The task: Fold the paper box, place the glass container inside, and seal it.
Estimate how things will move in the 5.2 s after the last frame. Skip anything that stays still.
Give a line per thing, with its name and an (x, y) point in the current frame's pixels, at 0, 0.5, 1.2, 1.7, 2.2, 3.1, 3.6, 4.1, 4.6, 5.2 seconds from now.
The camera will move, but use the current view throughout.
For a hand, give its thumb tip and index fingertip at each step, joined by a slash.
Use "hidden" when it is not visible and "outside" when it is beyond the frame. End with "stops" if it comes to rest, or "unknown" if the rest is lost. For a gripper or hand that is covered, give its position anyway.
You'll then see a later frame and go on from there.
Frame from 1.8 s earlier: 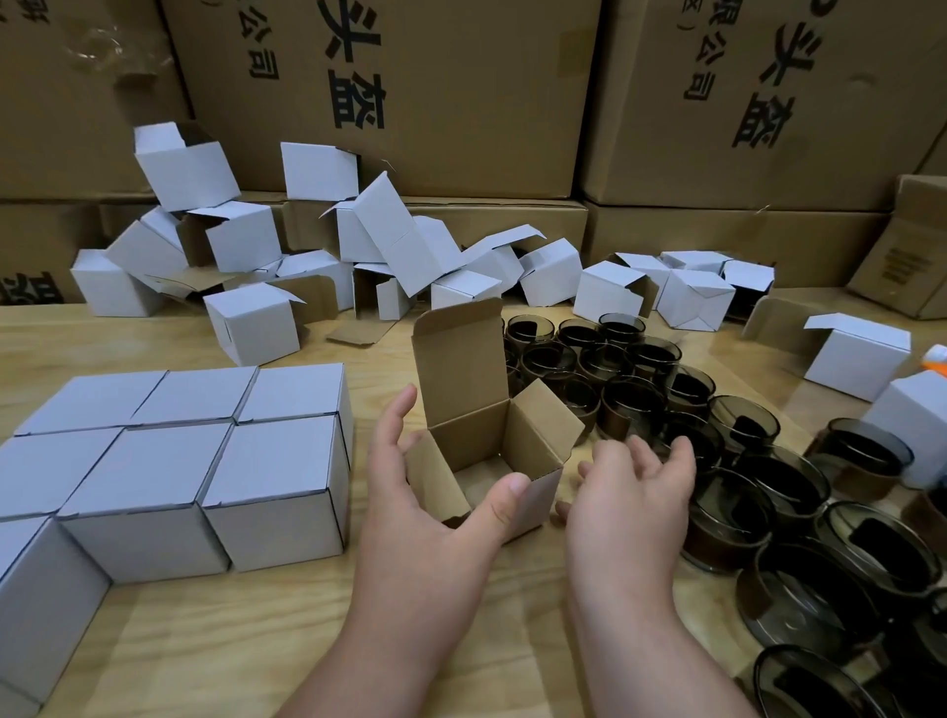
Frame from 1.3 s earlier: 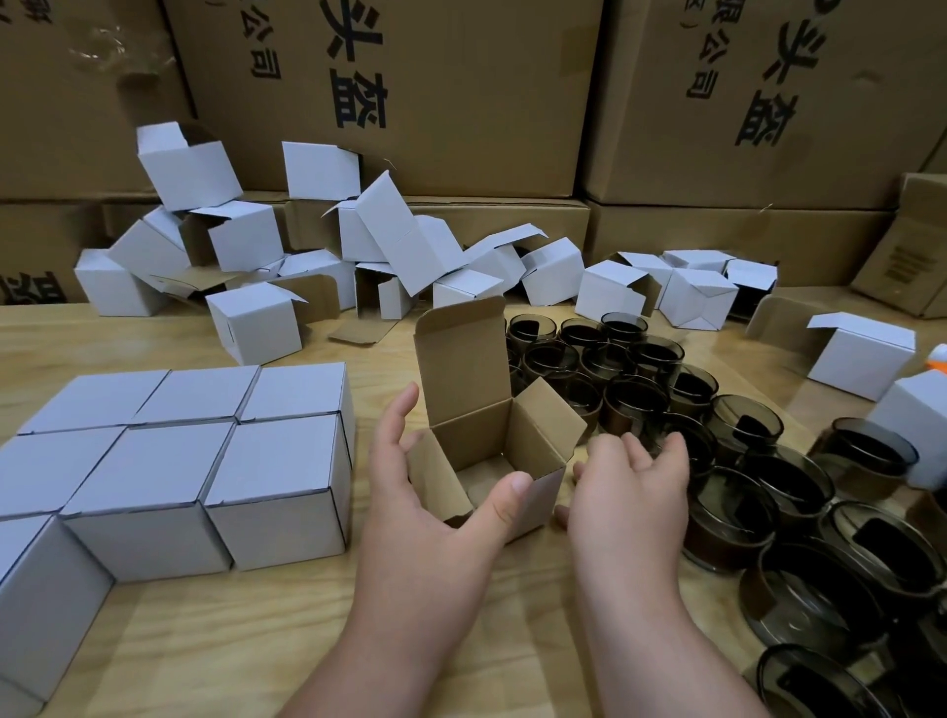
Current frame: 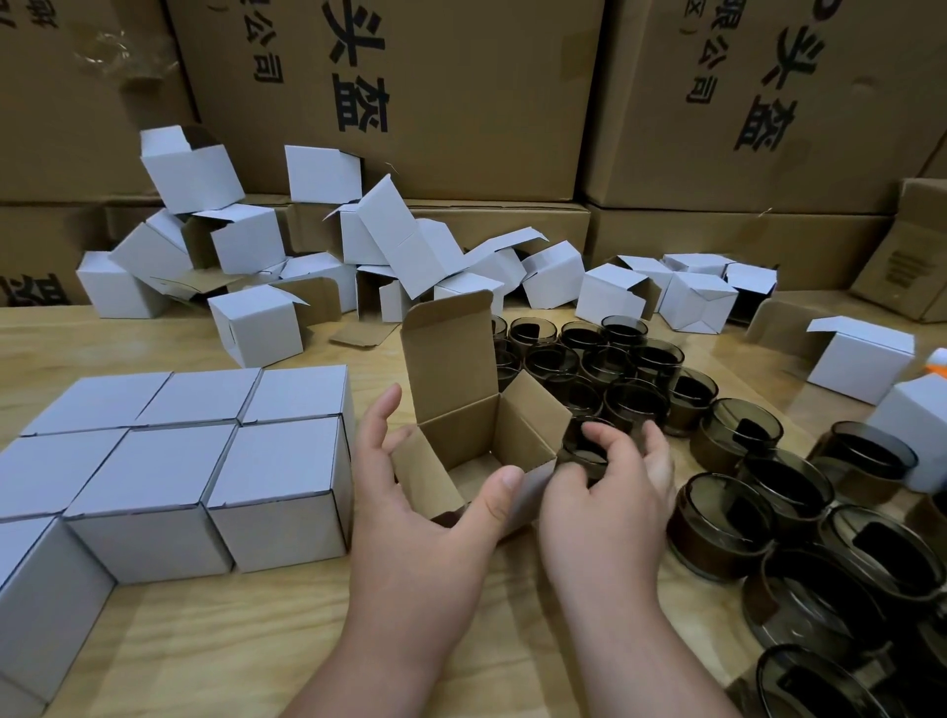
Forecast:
white paper box: (475, 456) (468, 463) (458, 473) (489, 478) (475, 478) (483, 472) (486, 464) (500, 471) stops
smoky glass container: (595, 449) (613, 414) (493, 406) (514, 429) (532, 437) (554, 414) (516, 443) (503, 461) hidden hidden
right hand: (579, 471)/(574, 426) (600, 423)/(608, 422) (502, 442)/(526, 412) (530, 430)/(547, 425) (501, 445)/(549, 402) (513, 442)/(546, 426) (494, 449)/(494, 476) (562, 439)/(582, 387) (524, 473)/(520, 420) (551, 429)/(515, 413)

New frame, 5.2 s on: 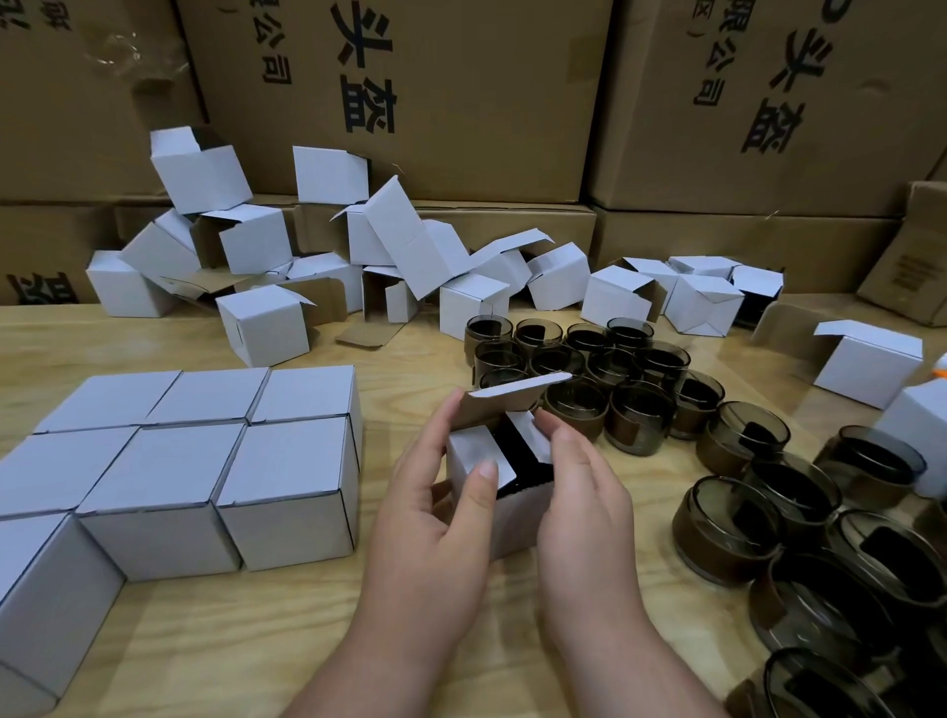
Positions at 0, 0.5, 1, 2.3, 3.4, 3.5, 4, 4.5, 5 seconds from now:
white paper box: (506, 477) (505, 475) (512, 482) (511, 482) (502, 480) (502, 482) (516, 499) hidden hidden
left hand: (490, 471)/(468, 391) (489, 460)/(468, 388) (495, 462)/(480, 405) (505, 471)/(490, 461) (470, 488)/(471, 424) (463, 494)/(470, 424) (479, 492)/(490, 424) unknown
right hand: (558, 431)/(522, 415) (538, 449)/(557, 389) (589, 425)/(549, 391) (570, 457)/(551, 431) (547, 463)/(531, 426) (543, 464)/(530, 417) (544, 452)/(522, 434) unknown

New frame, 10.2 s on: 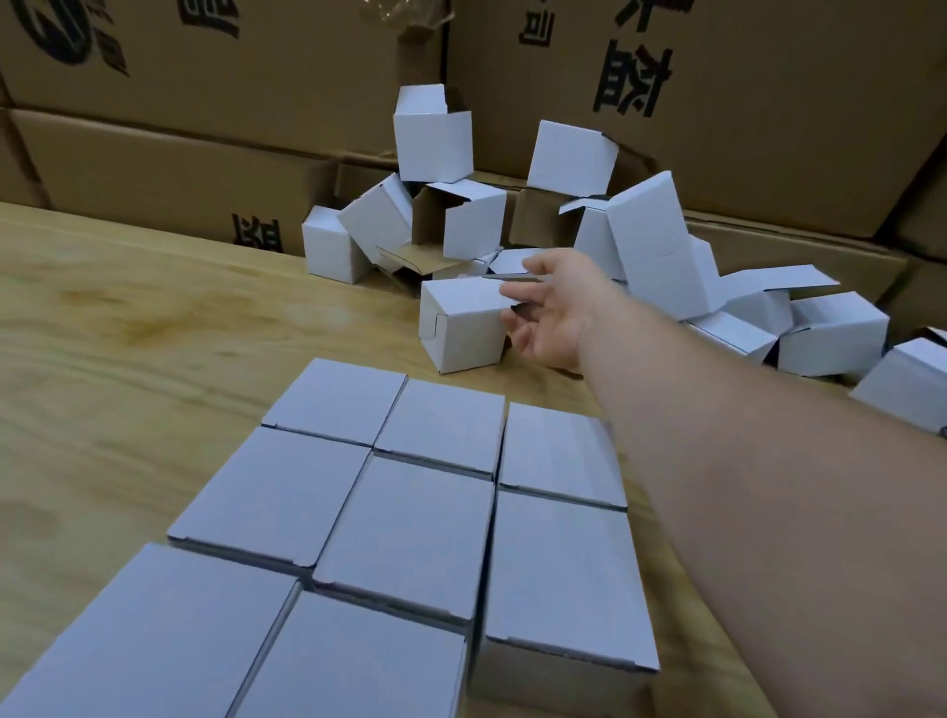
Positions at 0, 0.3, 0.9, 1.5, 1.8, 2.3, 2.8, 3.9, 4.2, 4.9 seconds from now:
white paper box: hidden hidden outside (942, 686) outside outside outside outside outside outside
smoky glass container: (928, 568) (928, 568) (928, 568) (928, 568) (928, 568) (928, 568) (928, 568) (928, 568) (928, 568) outside

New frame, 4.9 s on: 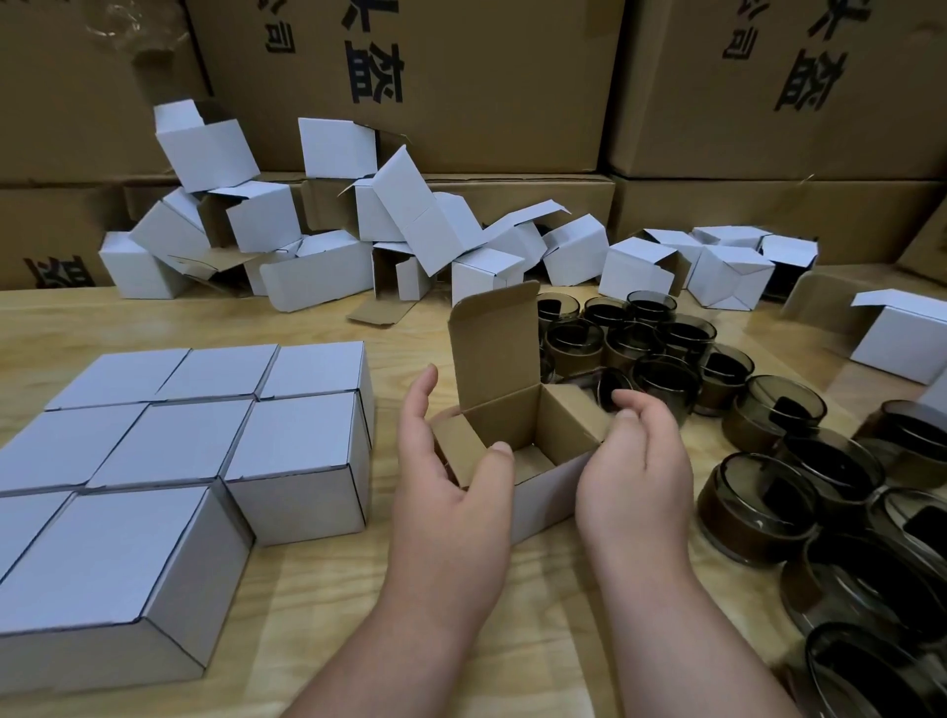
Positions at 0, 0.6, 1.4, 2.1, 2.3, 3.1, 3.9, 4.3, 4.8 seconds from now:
white paper box: (521, 452) (511, 447) (510, 449) (502, 453) (471, 439) (487, 428) (519, 470) stops
smoky glass container: (601, 391) (624, 399) (624, 386) (615, 353) (518, 380) (528, 423) (520, 447) stops
left hand: (498, 451)/(444, 365) (483, 454)/(434, 368) (474, 460)/(436, 372) (488, 450)/(439, 360) (477, 433)/(436, 362) (479, 444)/(440, 363) (454, 425)/(450, 372) (437, 424)/(452, 408) (461, 409)/(450, 411)
right hand: (637, 412)/(607, 384) (619, 393)/(623, 390) (591, 388)/(621, 380) (582, 401)/(607, 353) (503, 417)/(514, 395) (489, 423)/(503, 450) (623, 405)/(593, 376) (579, 409)/(546, 400) (556, 431)/(545, 389)

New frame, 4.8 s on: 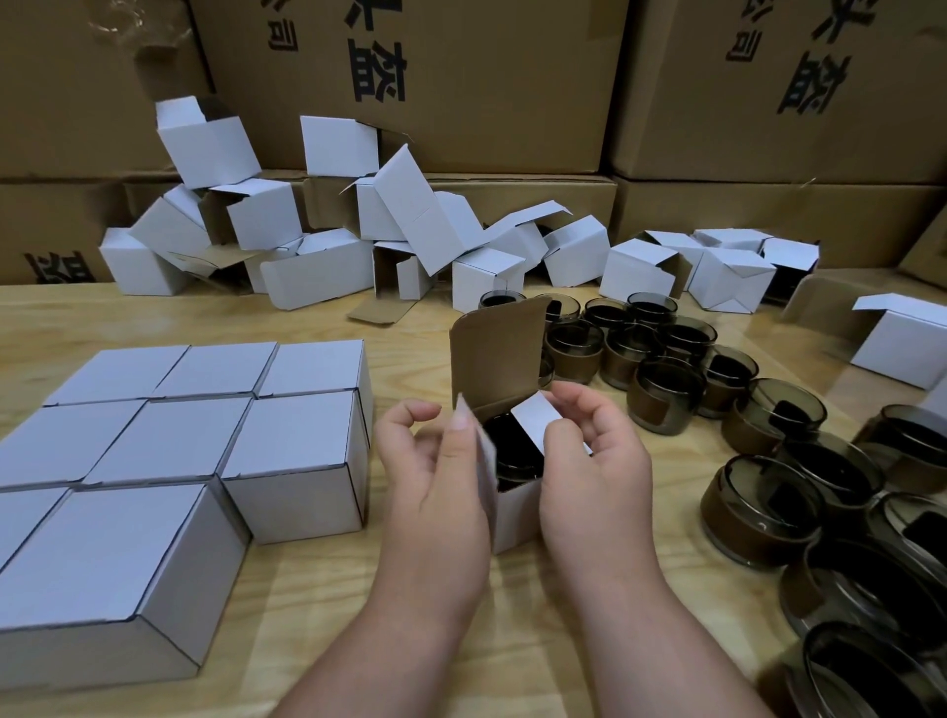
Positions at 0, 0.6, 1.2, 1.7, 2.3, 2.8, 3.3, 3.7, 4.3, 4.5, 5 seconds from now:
left hand: (460, 409)/(449, 411) (486, 426)/(485, 394) (485, 422)/(495, 411) (475, 431)/(489, 396) (500, 426)/(498, 397) (501, 438)/(476, 394) (502, 443)/(478, 394) (506, 459)/(488, 393) (501, 468)/(481, 388) (502, 471)/(482, 387) (498, 478)/(482, 389)
right hand: (555, 432)/(544, 390) (578, 406)/(540, 381) (618, 392)/(542, 385) (599, 391)/(541, 370) (598, 391)/(540, 381) (589, 396)/(547, 382) (588, 404)/(548, 385) (592, 440)/(552, 399) (582, 428)/(546, 404) (580, 431)/(547, 399) (581, 438)/(543, 407)

